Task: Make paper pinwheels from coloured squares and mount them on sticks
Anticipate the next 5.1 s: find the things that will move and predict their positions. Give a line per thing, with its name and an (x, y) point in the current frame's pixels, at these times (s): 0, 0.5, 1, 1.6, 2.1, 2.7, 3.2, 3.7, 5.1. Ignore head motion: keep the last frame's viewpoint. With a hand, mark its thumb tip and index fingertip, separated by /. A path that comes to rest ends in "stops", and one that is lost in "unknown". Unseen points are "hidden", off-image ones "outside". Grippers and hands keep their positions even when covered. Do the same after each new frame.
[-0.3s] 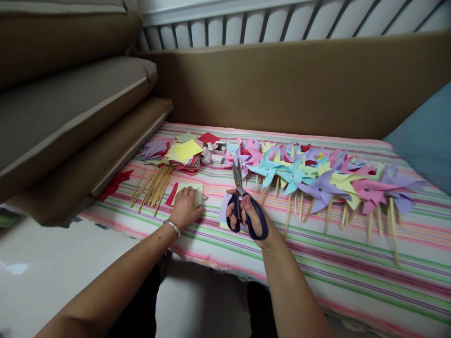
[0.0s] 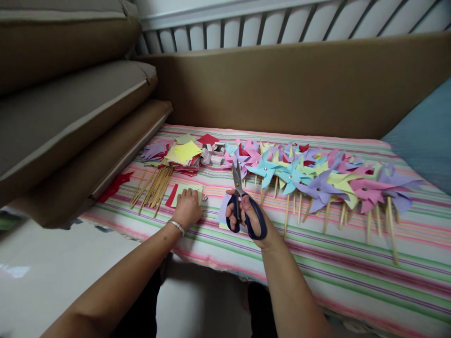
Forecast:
navy-handled scissors: (240, 197) (237, 197) (230, 193) (231, 184) (203, 201) (197, 207) (198, 207) (200, 207) (224, 187)
pale green paper square: (189, 193) (191, 194) (195, 189) (208, 188) (182, 178) (181, 177) (182, 177) (180, 177) (202, 181)
left hand: (196, 205)/(199, 197) (188, 190)/(188, 196) (187, 180)/(188, 181) (205, 190)/(210, 187) (181, 178)/(184, 177) (178, 179)/(182, 176) (178, 178)/(182, 175) (178, 177)/(182, 175) (197, 181)/(202, 181)
right hand: (243, 195)/(230, 193) (238, 194)/(227, 193) (221, 193)/(223, 186) (218, 190)/(226, 181) (197, 202)/(197, 199) (188, 207)/(190, 207) (188, 210)/(192, 205) (191, 211)/(193, 205) (212, 190)/(220, 183)

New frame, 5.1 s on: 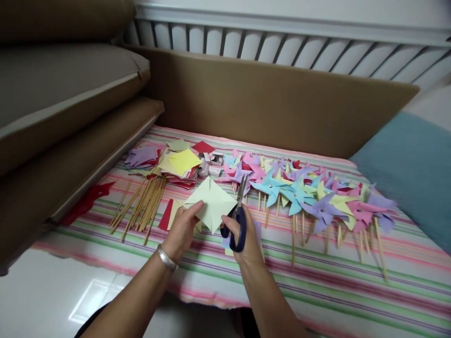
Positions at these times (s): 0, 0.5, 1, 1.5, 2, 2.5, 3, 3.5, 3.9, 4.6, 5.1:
navy-handled scissors: (237, 210) (211, 221) (200, 236) (202, 233) (202, 233) (201, 233) (200, 235) (228, 215) (235, 211) (201, 231) (195, 240)
pale green paper square: (210, 202) (182, 192) (182, 192) (184, 192) (185, 192) (183, 191) (180, 192) (184, 190) (207, 207) (181, 192) (178, 190)
left hand: (205, 203)/(210, 201) (181, 191)/(179, 187) (179, 191)/(178, 186) (182, 191)/(179, 187) (182, 190)/(179, 187) (179, 190)/(178, 186) (178, 190)/(177, 186) (180, 190)/(180, 184) (203, 200)/(204, 201) (176, 189)/(174, 184) (172, 186)/(171, 181)
right hand: (223, 215)/(230, 204) (206, 223)/(201, 217) (192, 239)/(190, 235) (193, 235)/(192, 229) (192, 237)/(191, 230) (191, 238)/(191, 230) (189, 240)/(191, 229) (212, 223)/(219, 205) (219, 219)/(226, 202) (195, 233)/(191, 228) (185, 240)/(185, 239)

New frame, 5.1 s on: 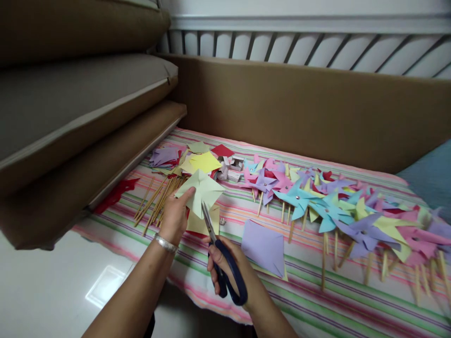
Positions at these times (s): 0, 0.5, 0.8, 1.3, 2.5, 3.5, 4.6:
navy-handled scissors: (216, 244) (218, 241) (217, 241) (216, 241) (251, 223) (218, 245) (219, 240)
pale green paper square: (200, 192) (205, 193) (204, 193) (204, 193) (223, 225) (204, 194) (204, 193)
left hand: (195, 187)/(194, 182) (199, 189)/(197, 185) (198, 189)/(196, 185) (197, 189)/(196, 185) (225, 212)/(226, 212) (203, 192)/(199, 186) (202, 192)/(197, 187)
right hand: (208, 243)/(205, 241) (208, 242)/(206, 237) (206, 241)/(206, 235) (205, 241)/(204, 235) (237, 232)/(240, 211) (212, 243)/(208, 244) (209, 240)/(206, 235)

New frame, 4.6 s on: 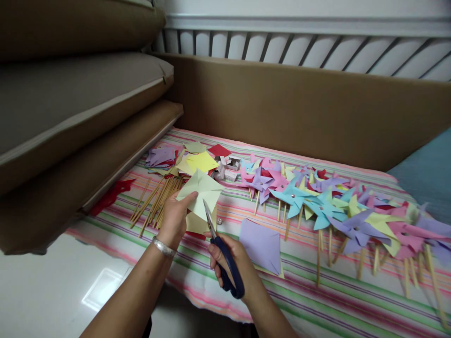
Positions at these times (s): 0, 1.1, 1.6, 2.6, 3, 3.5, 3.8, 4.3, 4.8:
navy-handled scissors: (216, 239) (226, 254) (374, 247) (346, 248) (283, 237) (228, 243) (223, 245) stops
pale green paper square: (201, 193) (202, 192) (263, 246) stops
pale yellow paper square: (197, 223) (197, 223) (197, 223) (206, 215) (211, 193) (202, 195) (197, 196) (200, 200) (198, 200)
left hand: (198, 192)/(194, 187) (199, 192)/(194, 185) (268, 246)/(259, 238) (201, 226)/(209, 221) (211, 192)/(207, 189) (204, 192)/(202, 188) (198, 195)/(196, 188) (200, 200)/(199, 193) (199, 200)/(198, 192)
right hand: (206, 240)/(203, 235) (219, 263)/(216, 255) (378, 264)/(341, 224) (347, 269)/(319, 223) (289, 239)/(262, 229) (226, 250)/(218, 244) (218, 250)/(214, 247) (215, 249)/(210, 242) (212, 251)/(209, 241)

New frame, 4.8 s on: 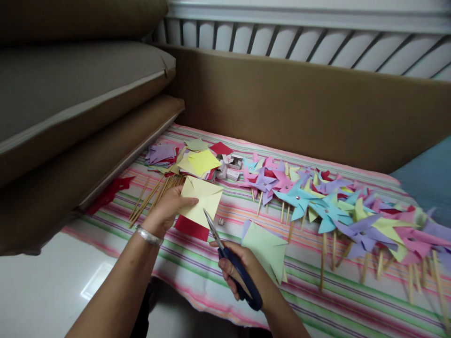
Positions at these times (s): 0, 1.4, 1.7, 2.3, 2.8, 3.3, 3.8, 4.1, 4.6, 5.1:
navy-handled scissors: (223, 250) (245, 248) (230, 246) (229, 244) (228, 245) (227, 244) (226, 243) (226, 243) (224, 242) (258, 225)
pale yellow paper square: (200, 201) (211, 198) (210, 198) (213, 197) (213, 196) (213, 195) (211, 194) (211, 194) (207, 192) (224, 202)
left hand: (202, 201)/(200, 192) (211, 196)/(209, 192) (211, 198)/(206, 188) (214, 196)/(209, 185) (213, 196)/(208, 185) (214, 197)/(211, 189) (212, 195)/(207, 187) (212, 195)/(208, 187) (207, 192)/(203, 184) (224, 203)/(221, 192)
right hand: (216, 255)/(210, 243) (251, 259)/(231, 243) (230, 251)/(219, 244) (226, 244)/(219, 242) (224, 246)/(218, 246) (220, 244)/(217, 240) (217, 245)/(214, 238) (216, 243)/(215, 238) (216, 248)/(214, 240) (239, 225)/(249, 211)

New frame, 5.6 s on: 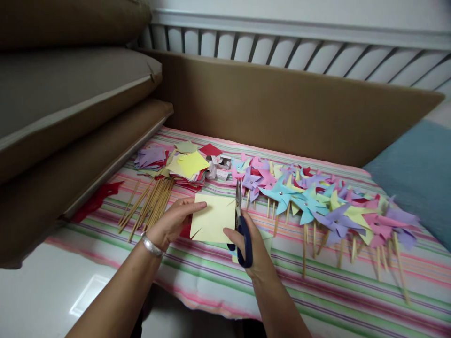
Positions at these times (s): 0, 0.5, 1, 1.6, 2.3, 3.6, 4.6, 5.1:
navy-handled scissors: (240, 219) (226, 224) (201, 242) (202, 240) (203, 239) (201, 239) (335, 233) (288, 244)
pale yellow paper square: (214, 219) (178, 192) (180, 191) (181, 189) (182, 191) (180, 190) (276, 262) (268, 274)
left hand: (209, 205)/(211, 206) (185, 189)/(184, 183) (189, 190)/(189, 184) (188, 188)/(187, 183) (188, 189)/(185, 184) (187, 188)/(185, 184) (253, 243)/(247, 237) (182, 241)/(190, 220)
right hand: (225, 226)/(229, 208) (221, 231)/(216, 214) (200, 243)/(192, 243) (194, 241)/(192, 238) (192, 240)/(192, 234) (189, 240)/(192, 232) (373, 245)/(299, 217) (300, 253)/(265, 233)

